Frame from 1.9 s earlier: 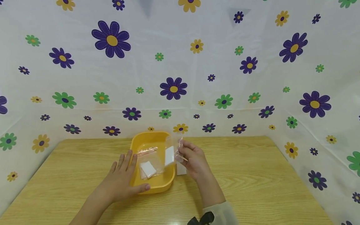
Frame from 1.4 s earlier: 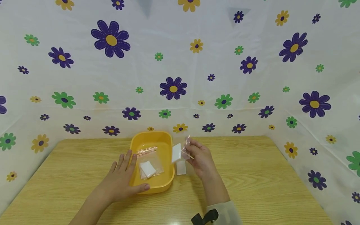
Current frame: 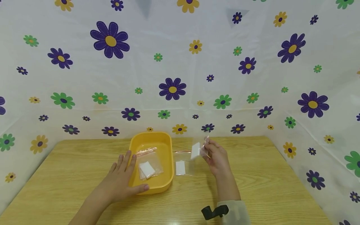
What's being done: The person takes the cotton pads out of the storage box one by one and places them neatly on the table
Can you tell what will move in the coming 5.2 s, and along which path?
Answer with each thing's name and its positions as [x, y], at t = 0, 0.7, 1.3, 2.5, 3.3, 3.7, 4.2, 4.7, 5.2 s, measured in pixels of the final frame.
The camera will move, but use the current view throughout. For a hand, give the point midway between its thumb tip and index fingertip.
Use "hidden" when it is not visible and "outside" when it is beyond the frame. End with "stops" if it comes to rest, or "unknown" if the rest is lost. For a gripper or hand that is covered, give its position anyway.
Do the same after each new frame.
clear zip bag with white cotton pad: [199, 149] [203, 152] [203, 155] [204, 159] [202, 160] stops
right hand: [198, 139] [202, 142] [201, 145] [201, 147] [203, 150] [205, 150] [202, 149] [193, 145] [183, 144]

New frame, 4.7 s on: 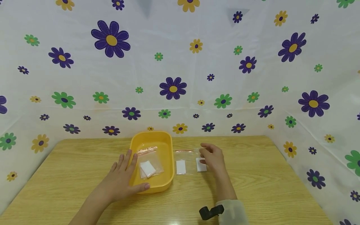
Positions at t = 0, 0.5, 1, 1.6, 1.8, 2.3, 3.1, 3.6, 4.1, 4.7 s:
right hand: [194, 145] [183, 143] [177, 143] [169, 147] [167, 148] [165, 147] [163, 143] [162, 144] [158, 146] [154, 146]

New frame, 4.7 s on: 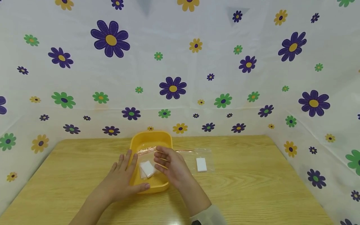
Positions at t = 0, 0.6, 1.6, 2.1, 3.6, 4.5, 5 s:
clear zip bag with white cotton pad: [148, 164] [148, 164] [148, 164] [146, 163] [146, 162] [148, 157] [155, 157]
right hand: [154, 146] [152, 145] [153, 146] [153, 147] [144, 155] [149, 152] [157, 151]

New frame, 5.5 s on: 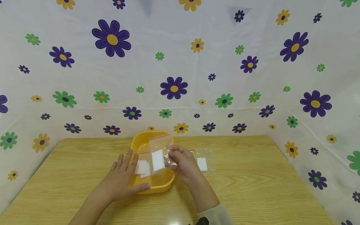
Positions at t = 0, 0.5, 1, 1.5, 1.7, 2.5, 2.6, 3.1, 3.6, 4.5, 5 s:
clear zip bag with white cotton pad: [161, 154] [164, 154] [166, 153] [171, 151] [175, 149] [184, 146] [185, 145] [192, 144] [198, 143] [210, 144] [214, 145]
right hand: [163, 149] [164, 148] [166, 146] [171, 143] [174, 142] [184, 139] [185, 138] [191, 137] [197, 136] [208, 136] [212, 137]

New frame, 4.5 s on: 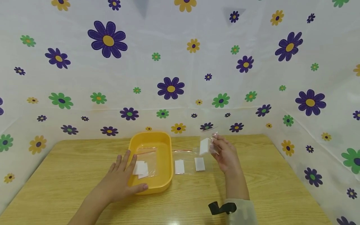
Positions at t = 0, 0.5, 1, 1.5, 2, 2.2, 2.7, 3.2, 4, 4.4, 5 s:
clear zip bag with white cotton pad: [208, 143] [212, 144] [215, 144] [216, 146] [218, 149] [220, 150] [221, 153] [223, 156] [220, 160] stops
right hand: [205, 136] [209, 136] [212, 137] [214, 139] [216, 141] [217, 143] [218, 144] [220, 148] [221, 151] [222, 151] [223, 149]

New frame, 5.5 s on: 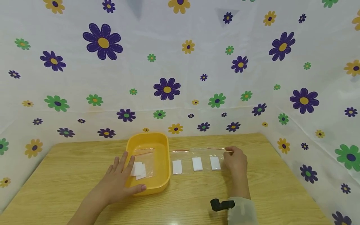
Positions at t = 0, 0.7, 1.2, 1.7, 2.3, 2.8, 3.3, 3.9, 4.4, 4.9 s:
right hand: [218, 148] [202, 141] [190, 141] [178, 143] [172, 143] [164, 145] [159, 147] [154, 150] [152, 151] [150, 151]

